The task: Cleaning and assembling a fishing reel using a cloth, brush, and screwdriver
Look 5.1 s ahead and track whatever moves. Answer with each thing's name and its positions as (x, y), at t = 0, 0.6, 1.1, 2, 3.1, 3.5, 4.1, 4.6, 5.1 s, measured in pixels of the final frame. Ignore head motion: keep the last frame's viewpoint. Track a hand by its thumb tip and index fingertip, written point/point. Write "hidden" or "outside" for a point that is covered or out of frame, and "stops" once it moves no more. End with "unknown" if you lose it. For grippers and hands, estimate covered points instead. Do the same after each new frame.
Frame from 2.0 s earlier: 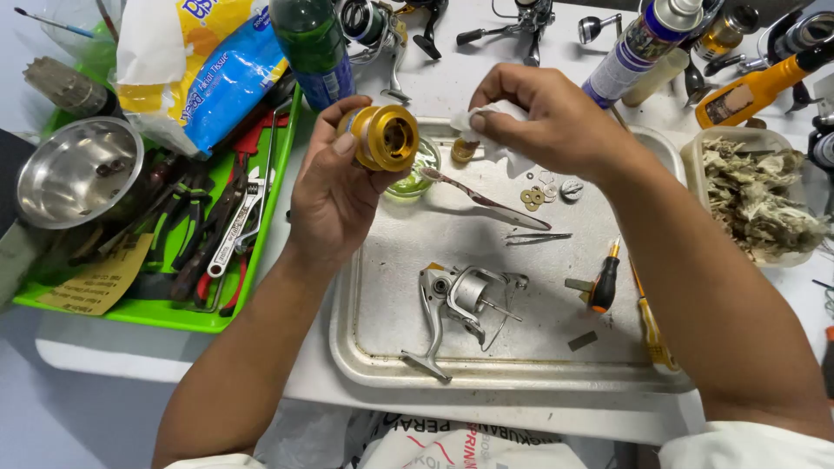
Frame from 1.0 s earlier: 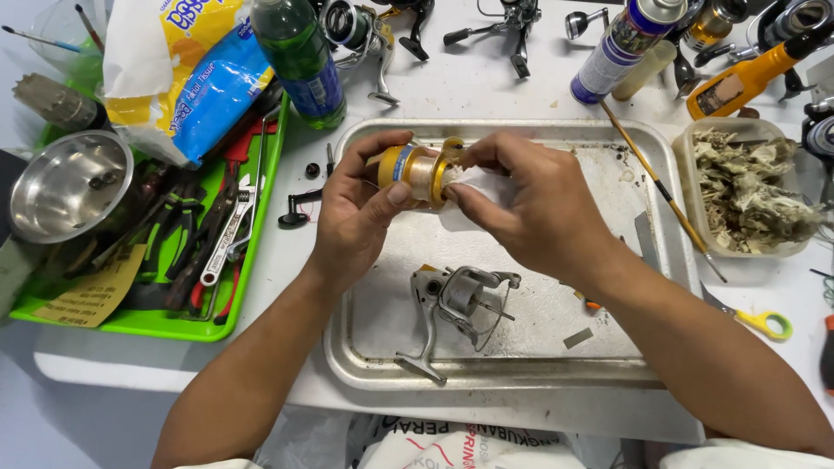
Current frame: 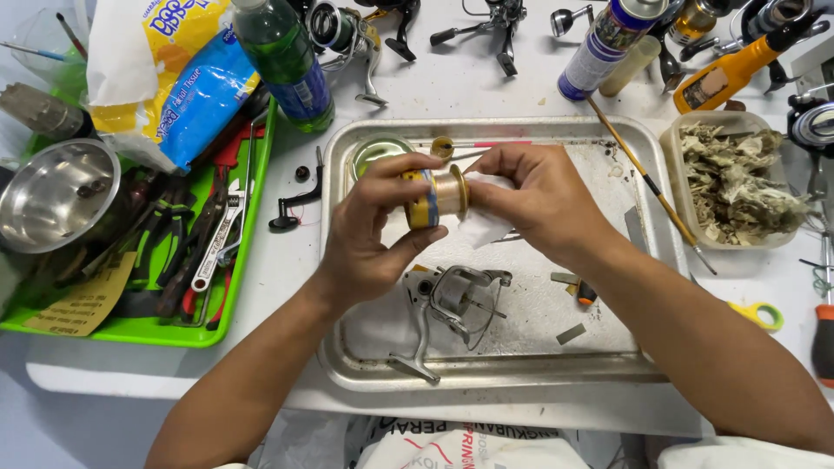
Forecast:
gold fishing reel spool: (434, 197) (436, 193) (453, 214) (450, 212) (442, 224) (448, 220) (462, 231) (450, 223) (446, 224)
white tissue cloth: (487, 214) (491, 198) (504, 233) (501, 231) (492, 232) (517, 220) (518, 228) (506, 229) (493, 230)
left hand: (443, 232)/(421, 189) (439, 228)/(416, 172) (454, 243)/(470, 238) (457, 246)/(463, 226) (432, 252)/(426, 196) (440, 253)/(421, 200) (454, 259)/(457, 246) (444, 253)/(438, 200) (444, 255)/(440, 193)
right hand: (461, 182)/(463, 188) (465, 185)/(479, 181) (466, 209)/(467, 203) (469, 209)/(467, 206) (484, 231)/(476, 206) (484, 212)/(497, 201) (487, 228)/(499, 234) (492, 215)/(492, 209) (482, 208)/(485, 217)

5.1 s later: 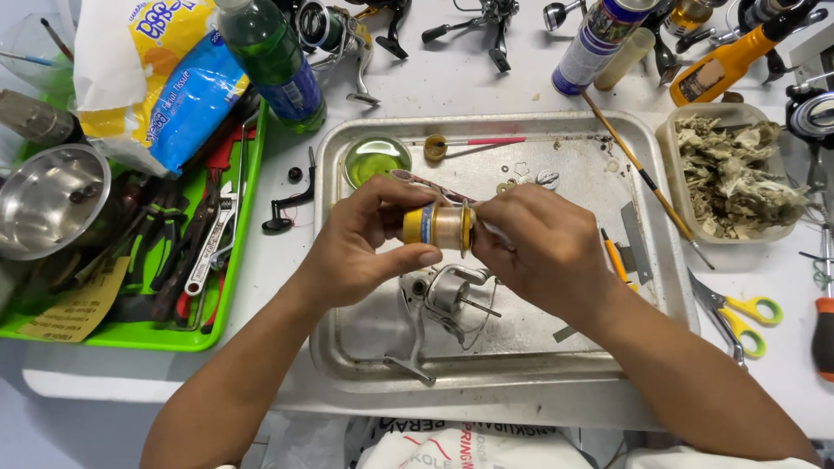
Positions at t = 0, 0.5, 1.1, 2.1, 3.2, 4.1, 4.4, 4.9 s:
gold fishing reel spool: (438, 227) (455, 237) (435, 216) (437, 226) (437, 227) (440, 228) (442, 228) (447, 233)
white tissue cloth: (485, 232) (536, 278) (495, 247) (463, 209) (463, 220) (496, 242) (498, 225) (498, 262)
left hand: (436, 258)/(431, 196) (453, 263)/(454, 264) (447, 248)/(418, 207) (422, 245)/(423, 193) (424, 242)/(426, 193) (453, 268)/(424, 211) (453, 264)/(434, 223) (442, 256)/(451, 260)
right hand: (474, 210)/(476, 219) (494, 244)/(492, 251) (478, 217)/(479, 202) (480, 215)/(466, 214) (476, 220)/(461, 211) (475, 212)/(472, 206) (476, 210)/(470, 205) (468, 224)/(457, 212)

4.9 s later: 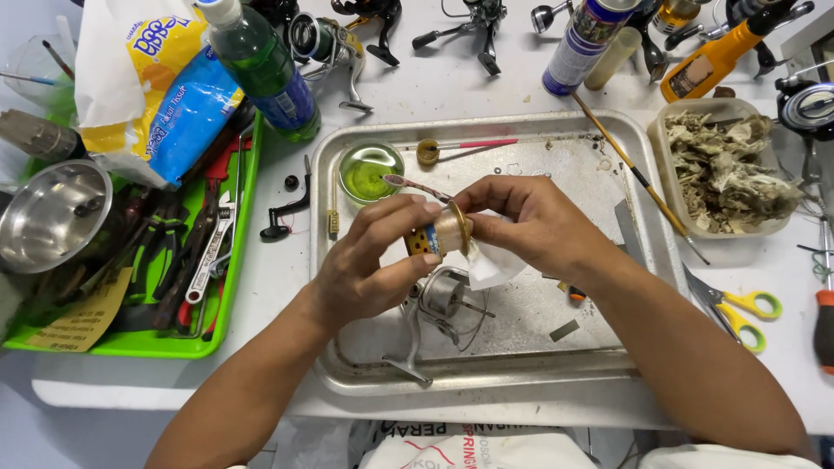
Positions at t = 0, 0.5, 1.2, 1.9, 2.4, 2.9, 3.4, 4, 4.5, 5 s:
gold fishing reel spool: (438, 234) (423, 229) (431, 229) (450, 253) (412, 206) (425, 216) (415, 223) (428, 237) (398, 199) (419, 226)
white tissue cloth: (491, 262) (454, 210) (483, 230) (508, 288) (500, 241) (492, 231) (482, 218) (472, 236) (450, 246) hidden
left hand: (434, 257)/(441, 260) (414, 237)/(423, 192) (454, 261)/(423, 207) (456, 273)/(463, 281) (403, 232)/(387, 175) (417, 237)/(407, 192) (373, 207)/(411, 197) (390, 229)/(430, 201) (364, 209)/(384, 169) (398, 235)/(419, 191)
right hand: (460, 225)/(450, 214) (455, 215)/(444, 196) (463, 210)/(454, 206) (465, 252)/(464, 262) (479, 190)/(467, 193) (441, 232)/(428, 224) (480, 232)/(455, 232) (470, 217)/(444, 207) (455, 228)/(435, 212) (458, 245)/(445, 229)

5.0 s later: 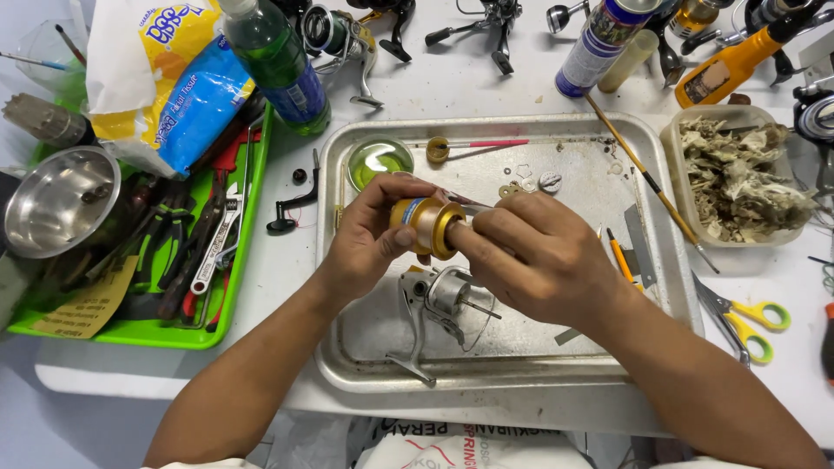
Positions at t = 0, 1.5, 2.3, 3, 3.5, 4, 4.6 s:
gold fishing reel spool: (427, 225) (434, 223) (436, 224) (433, 226) (441, 248) (452, 246) (442, 233)
white tissue cloth: hidden (474, 260) (513, 252) (487, 256) (476, 270) (498, 261) (511, 244)
left hand: (406, 233)/(428, 190) (420, 221)/(431, 190) (450, 254)/(441, 218) (450, 260)/(425, 180) (467, 282)/(453, 214) (464, 280)/(451, 210) (456, 258)/(441, 207)
right hand: (467, 245)/(455, 229) (465, 226)/(465, 220) (493, 209)/(490, 210) (479, 228)/(474, 218) (467, 238)/(466, 233) (484, 222)/(482, 217) (503, 214)/(511, 203)

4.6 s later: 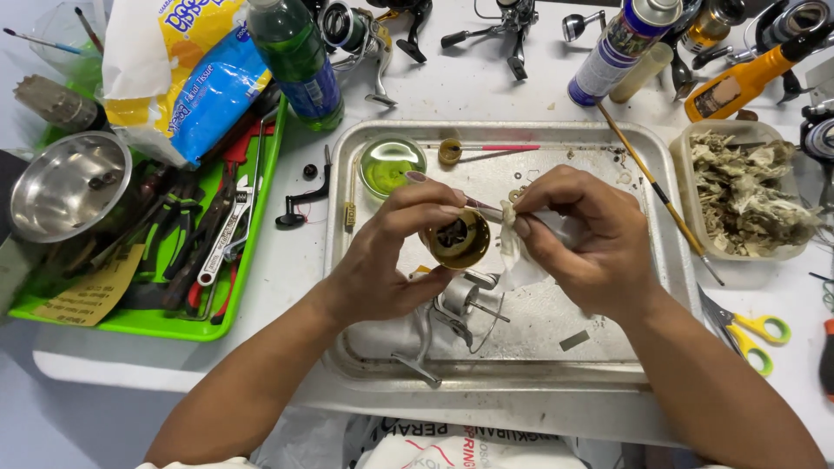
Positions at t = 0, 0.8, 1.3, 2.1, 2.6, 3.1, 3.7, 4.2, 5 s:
gold fishing reel spool: (456, 236) (459, 257) (469, 255) (459, 243) (457, 248) (460, 250) (461, 255) stops
white tissue cloth: (524, 250) hidden hidden (532, 254) hidden hidden (492, 261) hidden hidden
left hand: (467, 261)/(459, 210) (476, 280)/(472, 232) (483, 277)/(484, 247) (457, 270)/(429, 235) (456, 274)/(434, 241) (459, 277)/(439, 243) (463, 283)/(454, 235) (468, 286)/(461, 238) (467, 290)/(453, 235)
right hand: (517, 220)/(526, 209) (478, 243)/(476, 238) (475, 245)/(475, 246) (509, 237)/(513, 220) (496, 267)/(462, 252) (496, 271)/(459, 258) (488, 264)/(492, 244) (477, 256)/(473, 251) (471, 262)/(468, 250)

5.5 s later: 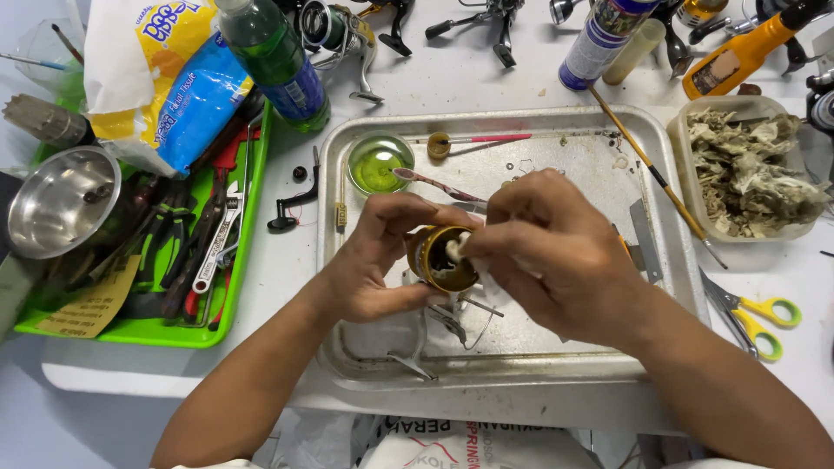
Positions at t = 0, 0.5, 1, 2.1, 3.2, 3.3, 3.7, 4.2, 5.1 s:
gold fishing reel spool: (444, 257) (441, 264) (425, 237) (435, 267) (430, 239) (434, 243) (439, 234) (412, 213) (425, 240)
white tissue cloth: (460, 248) (492, 254) (516, 245) hidden hidden hidden (478, 267) (500, 249) hidden
left hand: (443, 299)/(429, 216) (439, 294)/(457, 229) (419, 264)/(432, 202) (443, 270)/(462, 254) (424, 247)/(423, 238) (435, 251)/(432, 245) (439, 240)/(451, 234) (430, 216)/(416, 205) (424, 266)/(410, 233)
right hand: (483, 254)/(472, 242) (472, 256)/(463, 245) (491, 250)/(480, 234) (459, 264)/(471, 253) (458, 245)/(458, 227) (461, 250)/(453, 229) (461, 268)/(457, 266) (498, 226)/(475, 213) (473, 263)/(444, 245)

